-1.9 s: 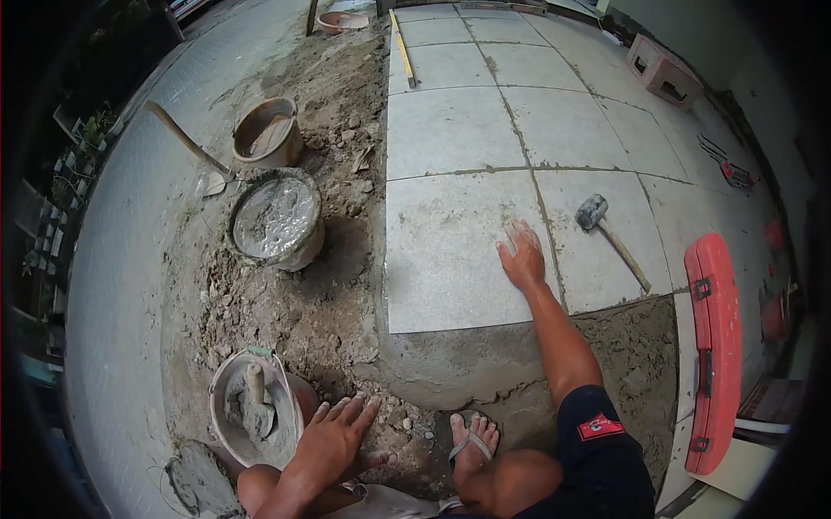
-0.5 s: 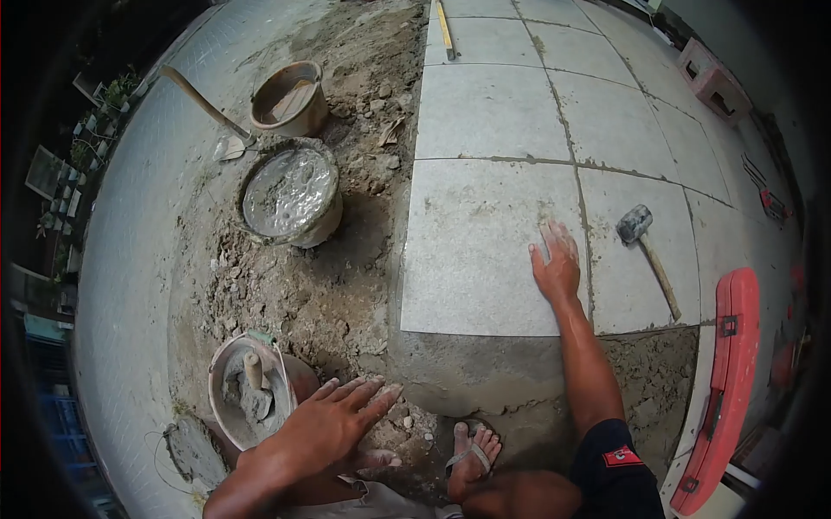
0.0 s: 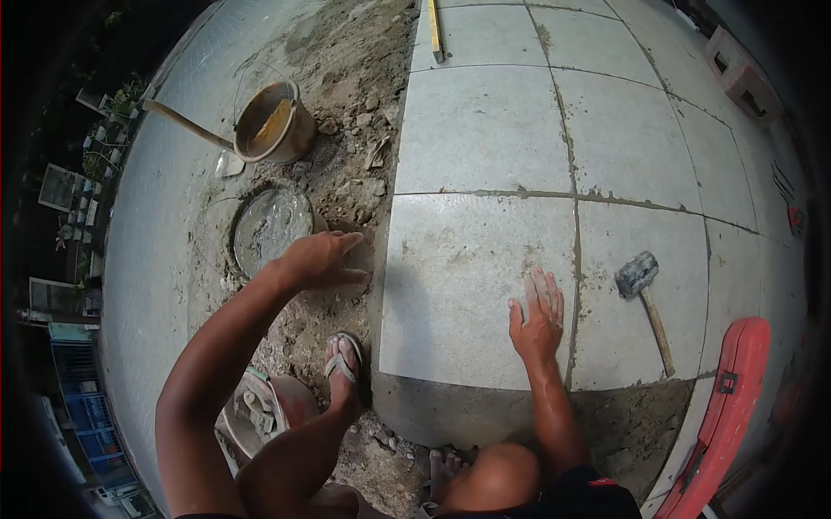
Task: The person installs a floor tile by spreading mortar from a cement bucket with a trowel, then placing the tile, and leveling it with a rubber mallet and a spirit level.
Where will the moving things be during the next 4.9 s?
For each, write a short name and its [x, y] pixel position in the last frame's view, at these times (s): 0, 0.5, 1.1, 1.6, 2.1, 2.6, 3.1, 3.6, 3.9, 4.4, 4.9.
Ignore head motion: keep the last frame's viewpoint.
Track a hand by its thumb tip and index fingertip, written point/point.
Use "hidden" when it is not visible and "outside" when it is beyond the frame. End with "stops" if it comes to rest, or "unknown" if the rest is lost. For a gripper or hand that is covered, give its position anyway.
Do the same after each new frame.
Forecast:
yellow spirit level: [434, 26] [434, 26] [422, 18] [416, 78] [407, 164] [403, 181] stops
left hand: [365, 278]/[360, 233] [433, 90]/[421, 84] [431, 58]/[431, 57] [425, 172]/[421, 164] [403, 326]/[404, 299] [314, 319]/[289, 274] [397, 350]/[374, 300] [386, 358]/[367, 333] [390, 364]/[371, 343] [376, 344]/[369, 338] [374, 347]/[371, 335]
right hand: [517, 303]/[530, 278] [514, 301]/[530, 280] [515, 308]/[531, 288] [516, 308]/[529, 279] [517, 308]/[532, 279] [517, 307]/[535, 280] [519, 307]/[538, 281] [516, 306]/[534, 279] [513, 307]/[530, 279] [506, 288]/[531, 285] [517, 286]/[542, 268]

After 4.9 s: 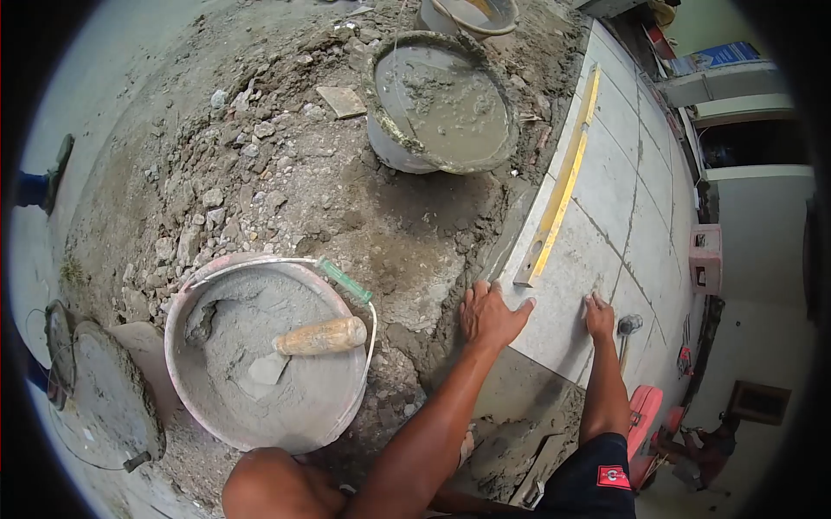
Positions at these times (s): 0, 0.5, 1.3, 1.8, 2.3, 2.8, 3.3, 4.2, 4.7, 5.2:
left hand: [530, 303]/[494, 285] [531, 296]/[494, 284] [537, 284]/[502, 287] [534, 283]/[503, 287] [528, 279]/[497, 280] [532, 280]/[508, 292] [529, 277]/[500, 288] [530, 288]/[497, 274] stops
right hand: [586, 297]/[596, 293] [573, 353]/[582, 336] [497, 439]/[500, 417] [494, 439]/[496, 417] [494, 436]/[495, 415] [597, 424]/[594, 423] [527, 434]/[526, 429] [509, 440]/[509, 423] [649, 429]/[642, 417] [720, 413]/[728, 399]

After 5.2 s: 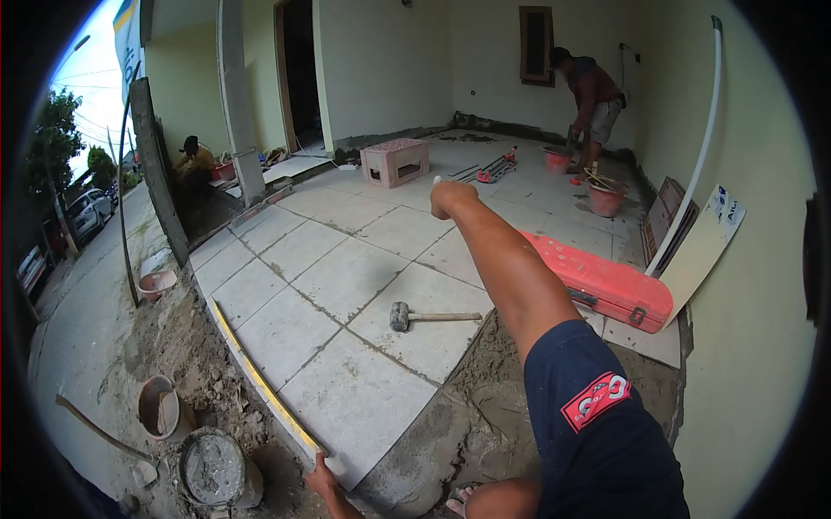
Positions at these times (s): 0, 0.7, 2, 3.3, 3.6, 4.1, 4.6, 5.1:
right hand: [450, 212]/[444, 193] [477, 168]/[481, 166] outside/[411, 509] [428, 518]/[425, 507] unknown

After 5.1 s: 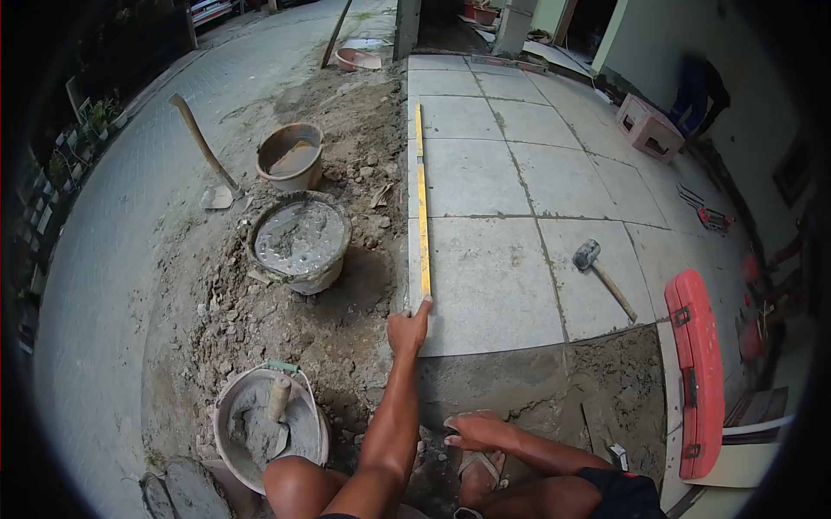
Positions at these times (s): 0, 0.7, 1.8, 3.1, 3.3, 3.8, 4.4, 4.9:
right hand: [449, 442]/[451, 427] [449, 439]/[452, 425] [449, 439]/[454, 424] [463, 423]/[465, 408] [463, 423]/[464, 408] [478, 394]/[481, 378] [526, 347]/[529, 337] [662, 257]/[652, 259]

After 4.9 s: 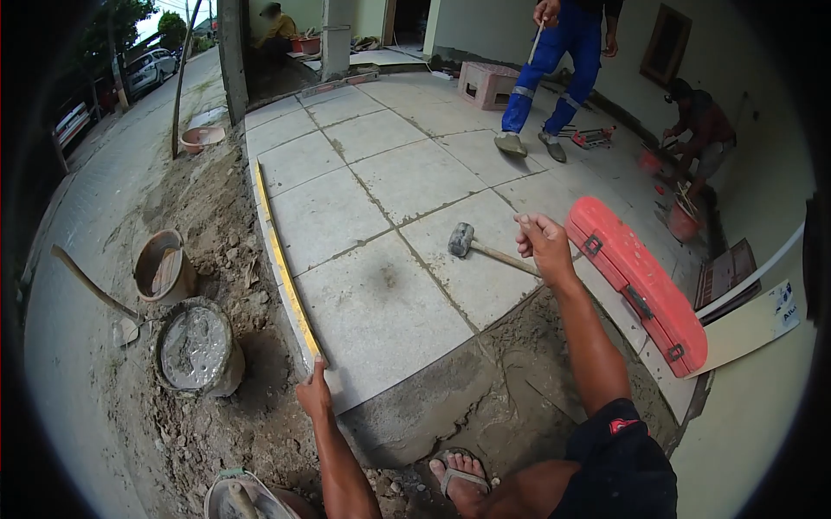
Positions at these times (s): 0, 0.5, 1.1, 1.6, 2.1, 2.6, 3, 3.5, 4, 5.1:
thin stick: [535, 43] [551, 105] [240, 372] [247, 379] [250, 379] [253, 380] hidden hidden hidden hidden
left hand: [319, 358]/[319, 376] [321, 360]/[320, 382] [316, 365]/[314, 383] [317, 364]/[314, 380] [319, 364]/[315, 380] [318, 364]/[315, 380] [317, 363]/[315, 381] [315, 364]/[315, 381] [317, 362]/[318, 382] [277, 339]/[276, 331]
right hand: [523, 215]/[515, 221] [548, 115]/[542, 113] [266, 336]/[273, 336] [260, 344]/[266, 342] [263, 346]/[266, 344] [261, 344]/[265, 340] [260, 349]/[266, 347] [277, 349]/[280, 344] [278, 348]/[281, 343] [290, 356]/[290, 350]

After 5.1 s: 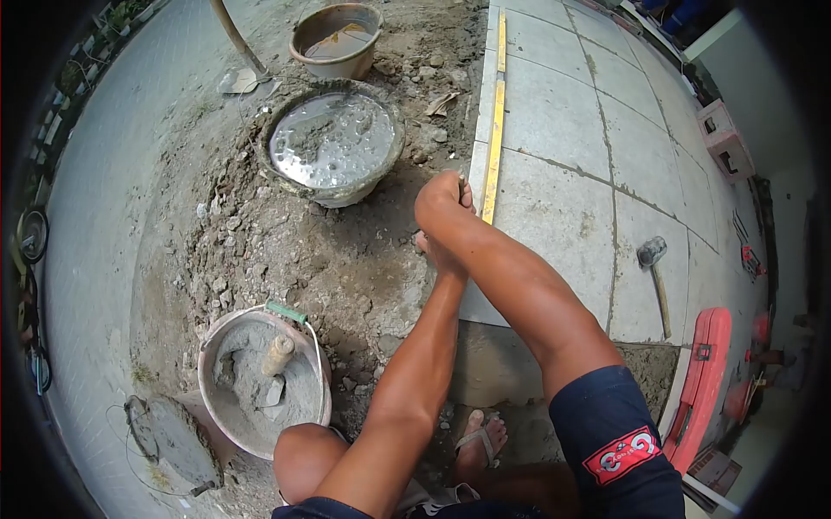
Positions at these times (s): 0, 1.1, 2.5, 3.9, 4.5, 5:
rubber mallet with wooden handle: [656, 275] [658, 265] [509, 158] [518, 174] [493, 212] [505, 201]
left hand: [463, 203]/[463, 192] [478, 208]/[466, 223] [487, 220]/[454, 224] [495, 222]/[455, 228] stops
right hand: [449, 224]/[454, 218] [659, 286]/[660, 293] [548, 207]/[546, 176] [540, 235]/[545, 191] [530, 238]/[535, 207] [524, 234]/[530, 206]

